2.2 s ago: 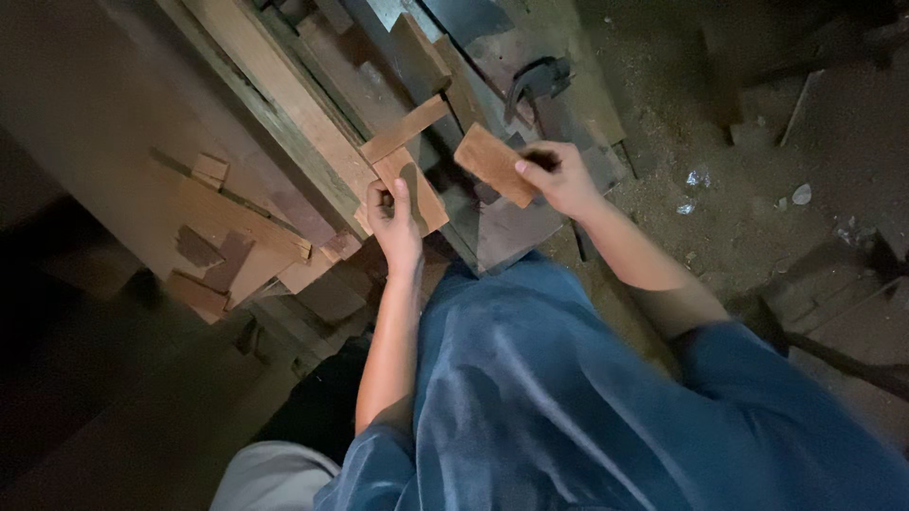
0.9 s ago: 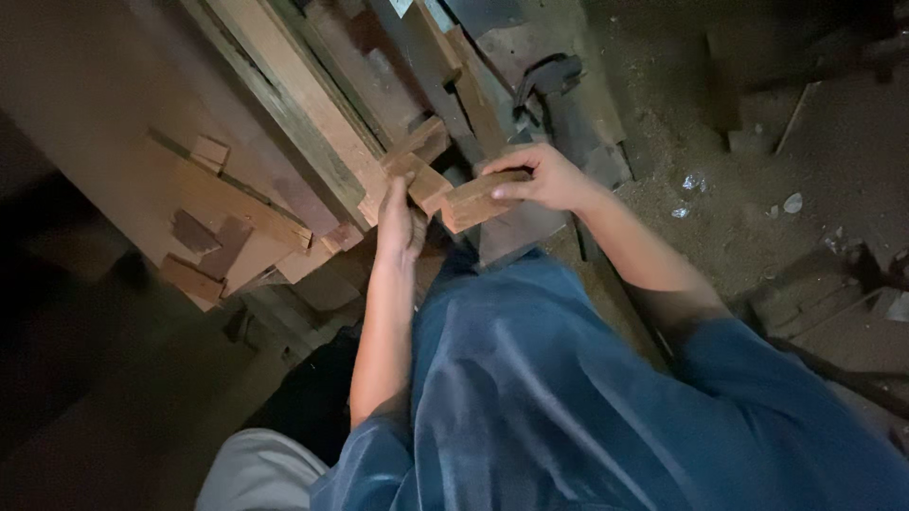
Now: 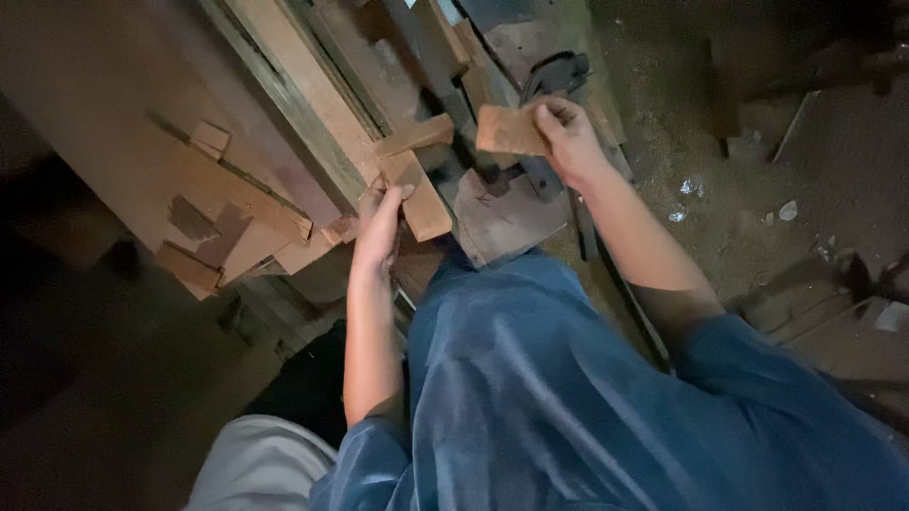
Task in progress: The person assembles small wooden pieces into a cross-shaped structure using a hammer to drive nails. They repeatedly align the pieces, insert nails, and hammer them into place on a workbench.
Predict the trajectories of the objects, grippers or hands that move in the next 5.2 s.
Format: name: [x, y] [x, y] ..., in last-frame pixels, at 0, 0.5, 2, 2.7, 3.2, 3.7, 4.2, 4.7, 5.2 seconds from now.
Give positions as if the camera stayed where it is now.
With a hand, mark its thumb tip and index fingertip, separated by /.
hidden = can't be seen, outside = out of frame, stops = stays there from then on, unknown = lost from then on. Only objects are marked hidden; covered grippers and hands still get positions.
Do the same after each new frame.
joined wooden cross piece: [415, 176] [477, 178] [524, 202] hidden hidden hidden hidden hidden hidden
thick brown wooden block: [511, 131] [530, 199] [556, 185] [558, 204] [563, 193] [555, 195] [556, 194] [570, 196] [568, 196]
left hand: [404, 188]/[408, 172] [466, 179]/[474, 180] [514, 221]/[500, 204] [530, 216]/[523, 191] [518, 210]/[519, 185] [531, 212]/[525, 170] [546, 216]/[544, 175] stops
right hand: [538, 109]/[527, 115] [552, 211]/[532, 178] [565, 187]/[567, 184] [561, 209]/[571, 193] [565, 200]/[575, 184] [554, 201]/[568, 188] [552, 201]/[567, 187] [536, 236]/[538, 228] [512, 233]/[514, 218]

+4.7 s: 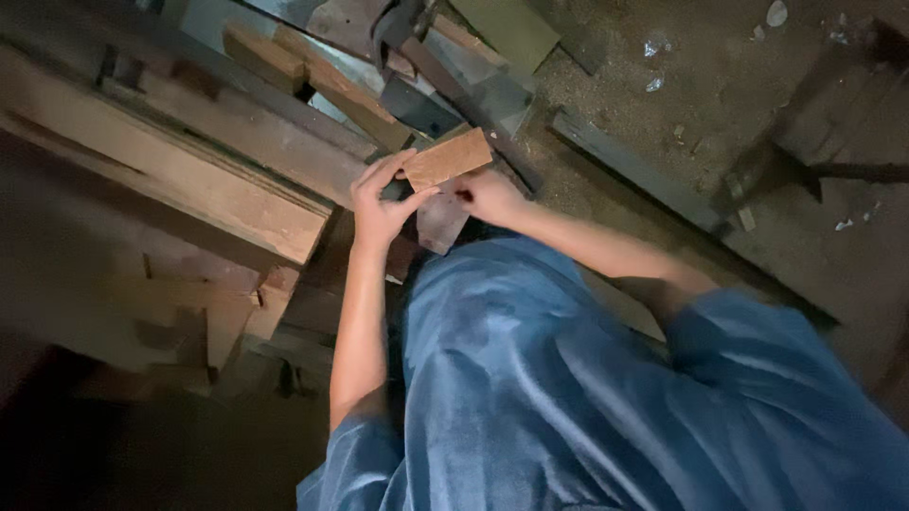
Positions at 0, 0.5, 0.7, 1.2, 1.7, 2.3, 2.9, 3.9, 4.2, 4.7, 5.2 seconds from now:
joined wooden cross piece: hidden hidden hidden hidden hidden hidden [409, 181] [400, 181] [398, 181] [413, 170] [447, 167]
thick brown wooden block: [447, 159] [447, 160] [445, 161] [426, 166] [425, 160] [433, 163] [448, 146] [428, 167] [446, 142] [466, 130] [462, 124]
left hand: [436, 188]/[412, 150] [434, 187]/[409, 149] [431, 188]/[408, 150] [432, 187]/[406, 146] [414, 175]/[397, 149] [417, 178]/[401, 158] [426, 181]/[408, 162] [425, 187]/[398, 143] stops
right hand: [458, 200]/[457, 190] [430, 208]/[428, 192] [447, 218]/[449, 209] [435, 150]/[428, 134] [432, 125]/[429, 123] [441, 131]/[438, 127] [461, 104]/[456, 103] [438, 149]/[428, 134] [455, 105]/[450, 106] [460, 93]/[451, 100] [466, 94]/[456, 96]

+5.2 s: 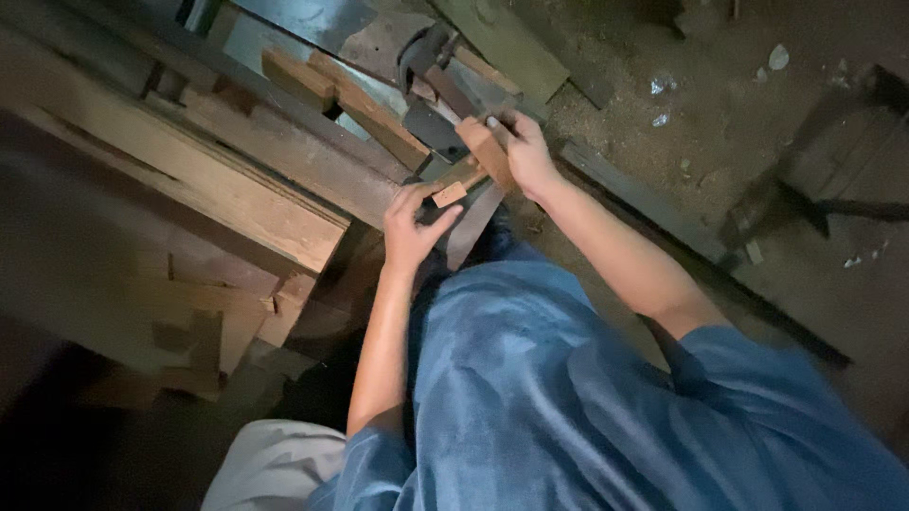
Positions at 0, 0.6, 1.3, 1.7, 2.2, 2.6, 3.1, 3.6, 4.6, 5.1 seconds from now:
thick brown wooden block: [486, 152] [442, 130] [440, 133] hidden hidden hidden [457, 118] stops
smooth light wooden block: [298, 81] [298, 81] [298, 81] [324, 76] [331, 72] [412, 119] [441, 138] [408, 124] [446, 136] [525, 125]
left hand: [456, 209]/[436, 189] [430, 157]/[420, 153] [416, 142]/[383, 136] [413, 162]/[401, 156] [385, 150]/[381, 144] [410, 156]/[410, 143] [439, 152]/[422, 146] [396, 135]/[404, 132] [439, 145]/[420, 130] [484, 214]/[454, 175]
right hand: [491, 124]/[480, 126] [458, 96]/[457, 93] [449, 89]/[446, 88] [381, 95]/[371, 85] [375, 110]/[383, 81] [454, 203]/[451, 160] [484, 148]/[471, 135] [489, 129]/[490, 122] [493, 175]/[490, 124] [537, 140]/[541, 80]

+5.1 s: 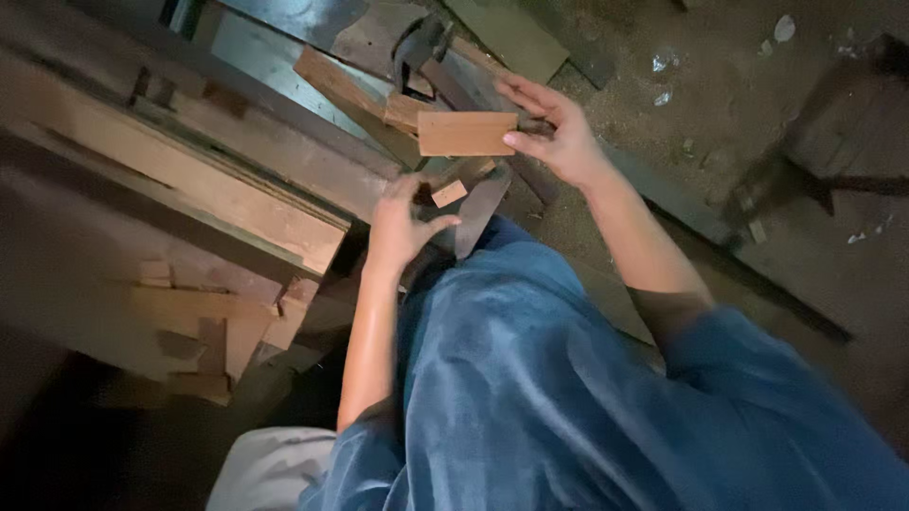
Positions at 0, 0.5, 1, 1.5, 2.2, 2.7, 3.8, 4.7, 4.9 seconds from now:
smooth light wooden block: [467, 133] [471, 171] [466, 179] [463, 180] [459, 182] [459, 182] [431, 187] [428, 183] hidden
left hand: [456, 214]/[424, 174] [443, 198]/[424, 179] [452, 208]/[424, 160] [455, 208]/[429, 166] [453, 207]/[427, 168] [452, 208]/[430, 169] [454, 205]/[430, 166] [445, 203]/[430, 176] [444, 202]/[432, 177]
right hand: [507, 137]/[511, 74] [510, 170]/[500, 105] [501, 175]/[489, 109] [500, 176]/[487, 111] [500, 174]/[488, 108] [500, 156]/[501, 96] [446, 194]/[444, 183] [436, 204]/[434, 195] [437, 202]/[435, 193]

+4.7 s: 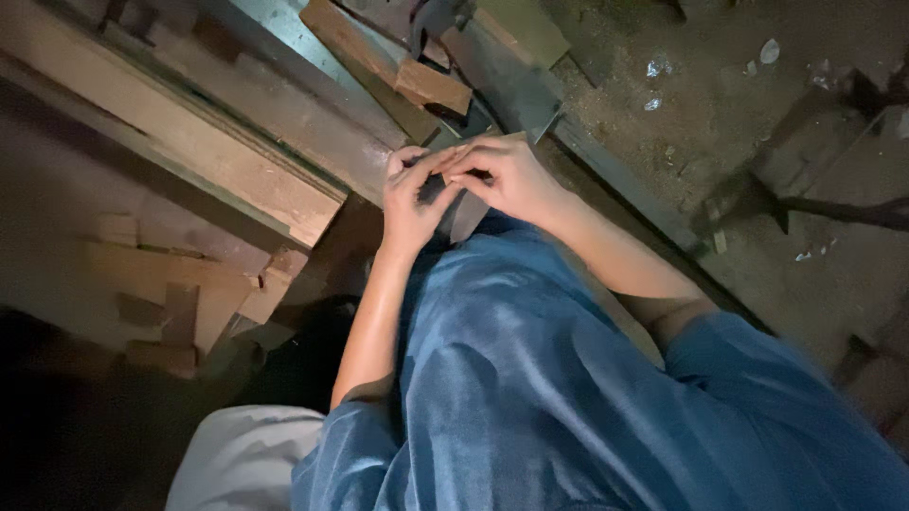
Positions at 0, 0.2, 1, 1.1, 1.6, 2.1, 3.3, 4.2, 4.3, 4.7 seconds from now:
smooth light wooden block: [457, 159] hidden hidden hidden hidden hidden [493, 153] [502, 153] stops
claw hammer: [454, 45] [454, 45] [454, 45] [454, 45] [454, 45] [454, 45] [493, 17] [515, 195] stops
left hand: [461, 183]/[449, 153] [461, 181]/[452, 155] [461, 184]/[455, 160] [462, 185]/[453, 156] [460, 182]/[453, 168] [458, 183]/[450, 168] [462, 178]/[455, 172] [462, 179]/[455, 172] [462, 181]/[451, 178] [462, 183]/[449, 185]
right hand: [454, 183]/[453, 173] [456, 180]/[455, 171] [461, 180]/[465, 172] [461, 180]/[464, 172] [457, 183]/[459, 173] [458, 187]/[463, 176] [489, 42]/[507, 25] [529, 223]/[525, 205] [525, 223]/[516, 197] [523, 215]/[517, 187]

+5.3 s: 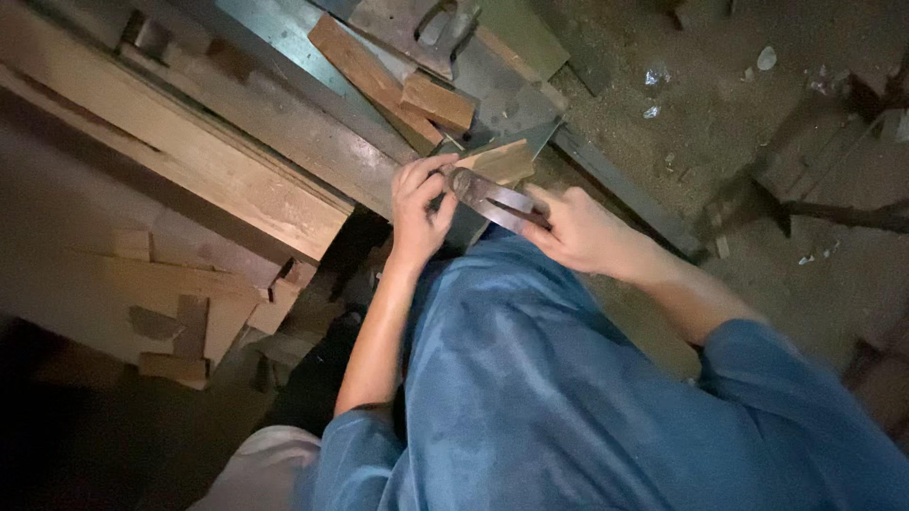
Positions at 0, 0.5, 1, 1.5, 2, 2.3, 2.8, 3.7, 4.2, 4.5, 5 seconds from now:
smooth light wooden block: [497, 162] [493, 159] [496, 157] [489, 156] [496, 162] [495, 164] [493, 163] [478, 175] [484, 178] [489, 178] [497, 172]
claw hammer: [503, 203] [490, 203] [501, 198] [495, 187] [499, 204] [493, 208] [498, 198] [512, 174] [510, 185] [512, 190] [523, 206]
left hand: [455, 192]/[443, 193] [453, 190]/[440, 193] [459, 188]/[443, 190] [454, 189]/[443, 188] [457, 193]/[444, 193] [454, 194]/[443, 192] [459, 195]/[445, 193] [467, 203]/[449, 169] stops
right hand: [515, 224]/[515, 199] [504, 224]/[511, 200] [510, 225]/[508, 197] [508, 218]/[501, 188] [519, 227]/[533, 206] [512, 229]/[518, 201] [509, 224]/[520, 205] [513, 204]/[535, 192] [518, 216]/[522, 193] [518, 220]/[519, 197] [527, 233]/[528, 216]

